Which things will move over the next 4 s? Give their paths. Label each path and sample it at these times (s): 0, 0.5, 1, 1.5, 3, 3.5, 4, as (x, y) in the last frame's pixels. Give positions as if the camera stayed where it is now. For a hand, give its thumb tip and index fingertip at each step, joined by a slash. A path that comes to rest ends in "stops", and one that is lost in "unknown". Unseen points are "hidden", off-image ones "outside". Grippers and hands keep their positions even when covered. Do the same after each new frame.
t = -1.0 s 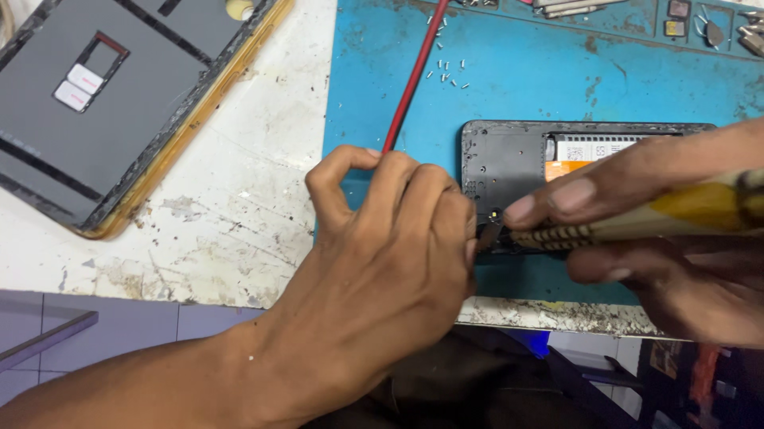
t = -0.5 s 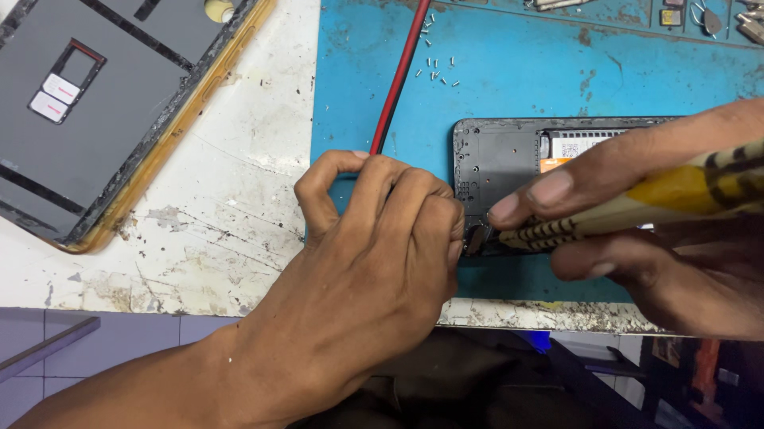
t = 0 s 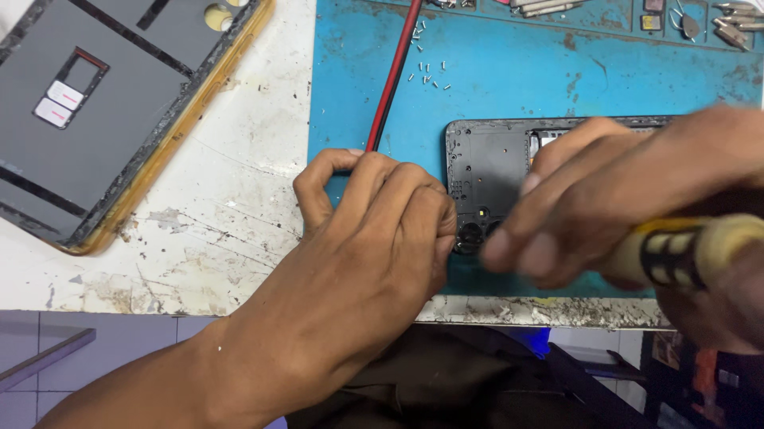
yellow-handled pry tool: (645, 253) (650, 264) (574, 202) (646, 131) hidden hidden hidden
left hand: (438, 252)/(431, 230) (438, 248)/(433, 233) (440, 248)/(437, 233) (438, 271)/(444, 244) unknown
right hand: (580, 263)/(551, 235) (611, 270)/(596, 243) (578, 218)/(590, 133) (580, 205)/(746, 4) unknown

